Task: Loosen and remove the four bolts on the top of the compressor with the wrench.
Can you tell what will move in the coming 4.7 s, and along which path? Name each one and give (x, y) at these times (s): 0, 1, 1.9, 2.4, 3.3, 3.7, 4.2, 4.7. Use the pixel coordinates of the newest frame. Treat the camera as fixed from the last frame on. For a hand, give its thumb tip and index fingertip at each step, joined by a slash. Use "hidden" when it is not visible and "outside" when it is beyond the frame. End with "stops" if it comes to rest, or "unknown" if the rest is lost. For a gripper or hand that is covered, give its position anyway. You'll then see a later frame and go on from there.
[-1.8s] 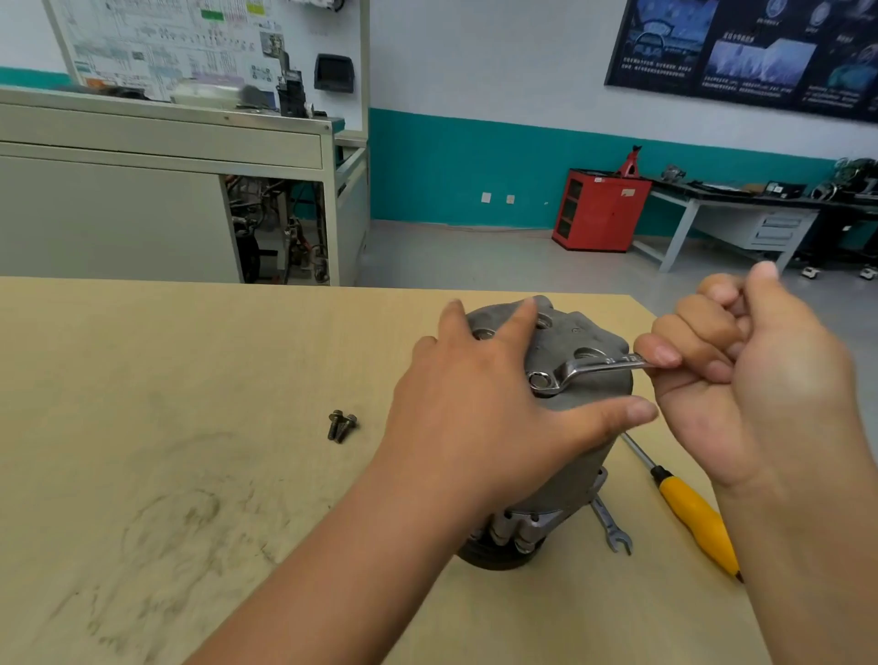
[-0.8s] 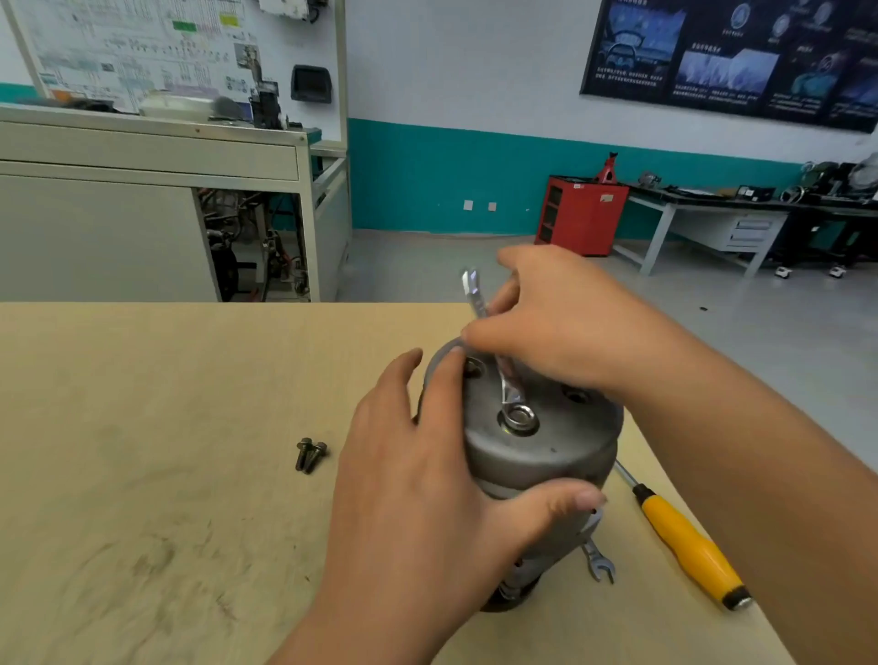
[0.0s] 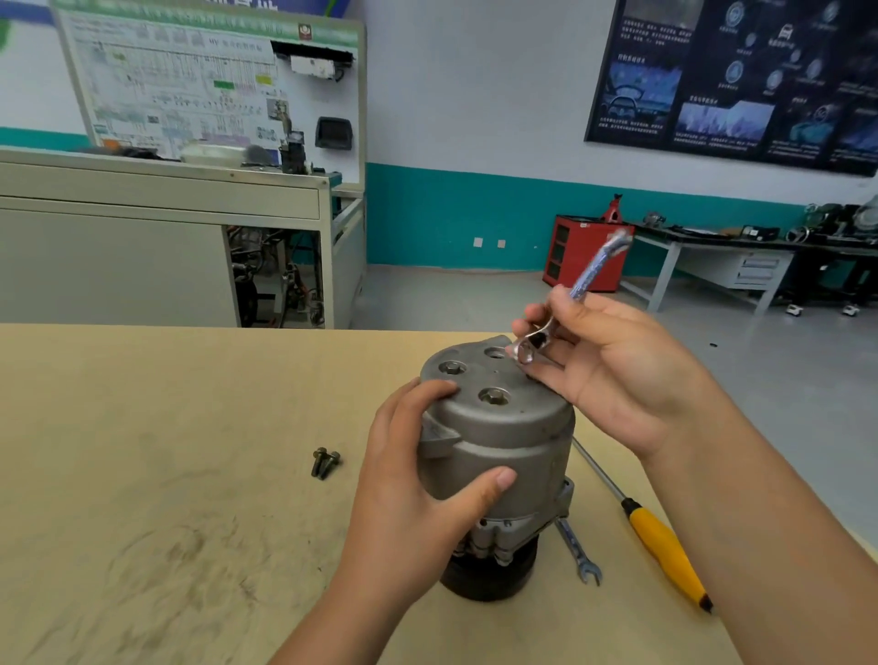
silver offset ring wrench: (573, 293) (554, 347) (430, 366) (499, 469) (614, 390) (565, 358) (475, 351) (408, 422)
dark flanged hex bolt: (494, 398) (519, 414) hidden hidden (515, 418) (510, 412) (523, 416) hidden
left hand: (521, 484)/(470, 386) (531, 519)/(493, 407) (513, 516)/(458, 406) (476, 448)/(462, 393) (440, 431)/(454, 375) (436, 438)/(448, 379) (457, 449)/(454, 378) (453, 449)/(470, 461)
right hand: (546, 292)/(538, 300) (520, 339)/(539, 361) (434, 372)/(430, 362) (518, 435)/(481, 431) (622, 369)/(612, 359) (542, 338)/(564, 344) (461, 336)/(464, 347) (416, 404)/(427, 417)

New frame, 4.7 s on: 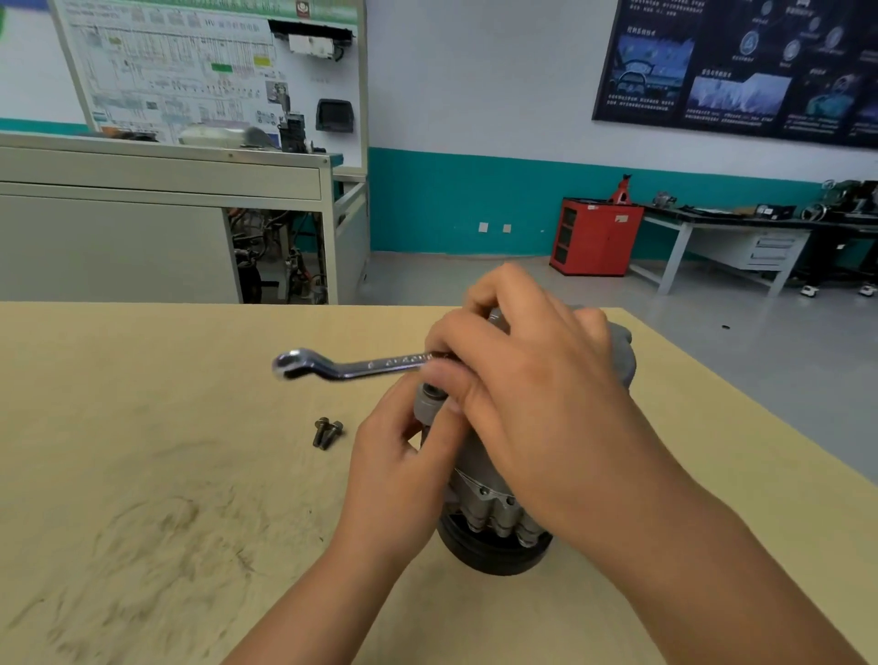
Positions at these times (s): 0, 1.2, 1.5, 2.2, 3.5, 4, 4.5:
silver offset ring wrench: (412, 362) (577, 309) (537, 308) (612, 446) (474, 398) (699, 387) (664, 334)
dark flanged hex bolt: hidden (534, 358) (535, 359) (545, 356) hidden (551, 354) (544, 360)
left hand: (462, 395)/(482, 411) (459, 388)/(464, 319) (462, 392)/(462, 320) (475, 398)/(463, 321) (472, 370)/(469, 349) (483, 396)/(466, 320) (525, 390)/(557, 334)
right hand: (420, 337)/(433, 359) (559, 297)/(581, 328) (498, 296)/(514, 318) (534, 375)/(530, 350) (524, 361)/(492, 334) (594, 342)/(560, 339) (589, 334)/(585, 324)

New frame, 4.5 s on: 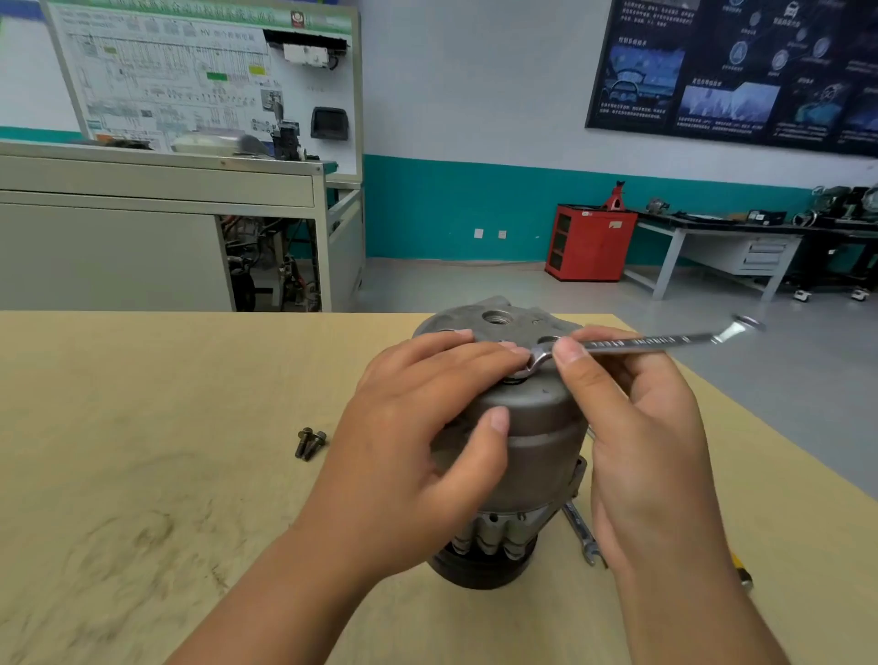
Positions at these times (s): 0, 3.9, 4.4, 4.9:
silver offset ring wrench: (637, 344) hidden hidden (504, 307)
right hand: (561, 345)/(561, 334) (540, 464)/(552, 378) (492, 491)/(583, 326) (512, 483)/(596, 331)

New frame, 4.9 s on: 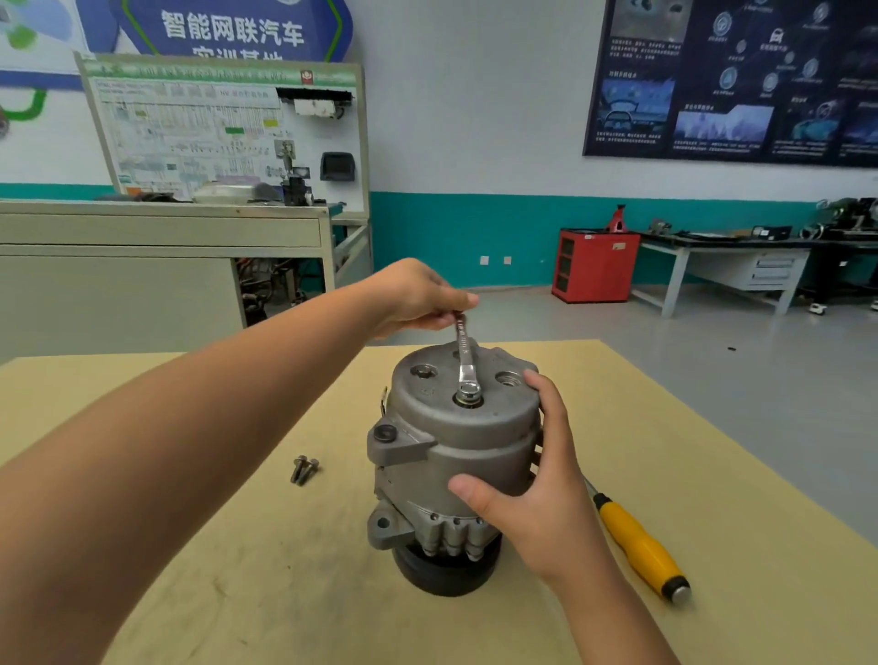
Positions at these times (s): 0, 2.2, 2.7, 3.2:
silver offset ring wrench: (464, 346) (383, 363) (606, 542) (520, 357)
dark flanged hex bolt: (469, 395) (462, 395) stops
left hand: (481, 299)/(466, 311) (340, 325)/(357, 344) (635, 566)/(584, 531) (594, 330)/(583, 339)
right hand: (445, 497)/(518, 369) (437, 503)/(501, 377) unknown

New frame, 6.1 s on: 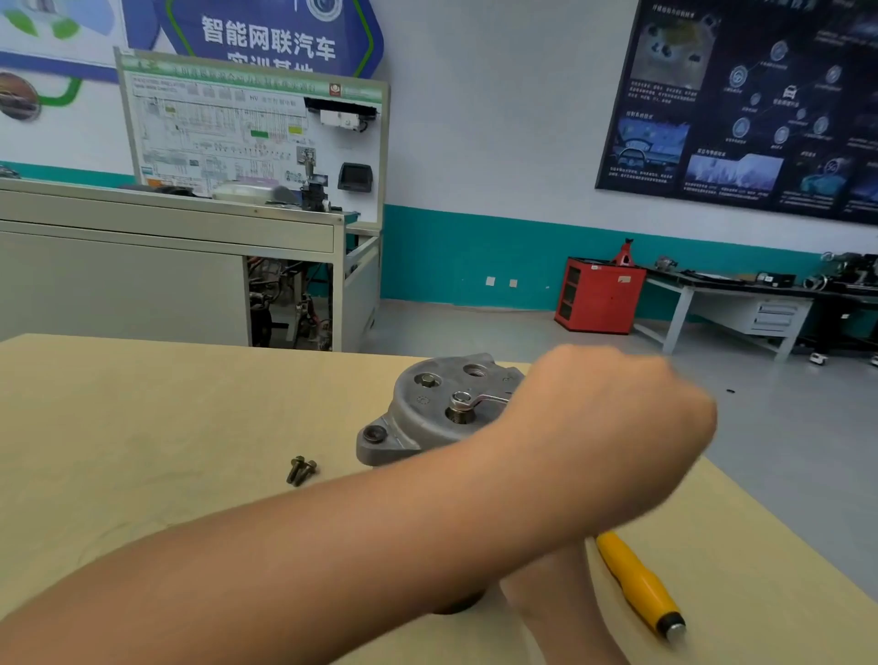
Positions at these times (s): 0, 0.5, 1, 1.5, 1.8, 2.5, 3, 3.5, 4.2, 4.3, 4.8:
silver offset ring wrench: (466, 377) (490, 346) (396, 347) (387, 350) (542, 412) (611, 384) (600, 396) (544, 393) (489, 390) (488, 390) (504, 393)
dark flanged hex bolt: (469, 404) (467, 404) (458, 409) (459, 402) (461, 397) (472, 396) (258, 465) (272, 475) (256, 469) stops

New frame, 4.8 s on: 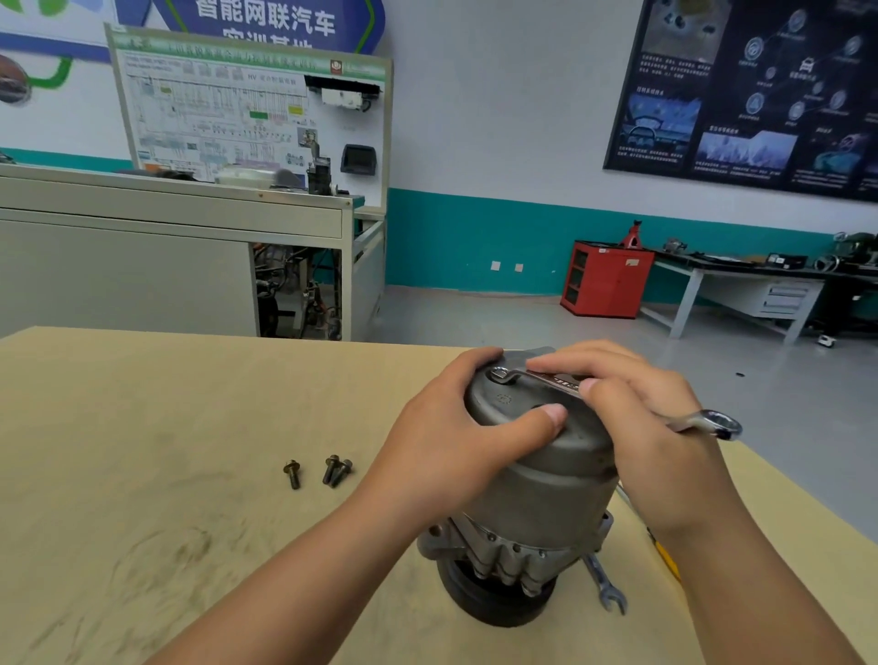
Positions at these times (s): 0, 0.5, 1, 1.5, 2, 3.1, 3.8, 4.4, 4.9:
silver offset ring wrench: (598, 396) (609, 389) (615, 352) (600, 399) (605, 391) (516, 345) (590, 371) (576, 349) (526, 328)
dark flanged hex bolt: (501, 374) (503, 372) (484, 375) (500, 374) (497, 376) (480, 386) (493, 383) (494, 384) (484, 388)
left hand: (561, 414)/(515, 339) (559, 404)/(521, 346) (534, 405)/(505, 348) (558, 400)/(514, 346) (539, 406)/(511, 349) (491, 390)/(491, 362) (512, 393)/(498, 354) (521, 391)/(508, 373) (512, 400)/(494, 383)
right hand: (589, 381)/(522, 373) (596, 372)/(540, 380) (626, 291)/(553, 345) (589, 358)/(536, 363) (596, 356)/(541, 372) (499, 320)/(541, 339) (614, 337)/(652, 353) (567, 352)/(549, 336) (517, 351)/(498, 297)

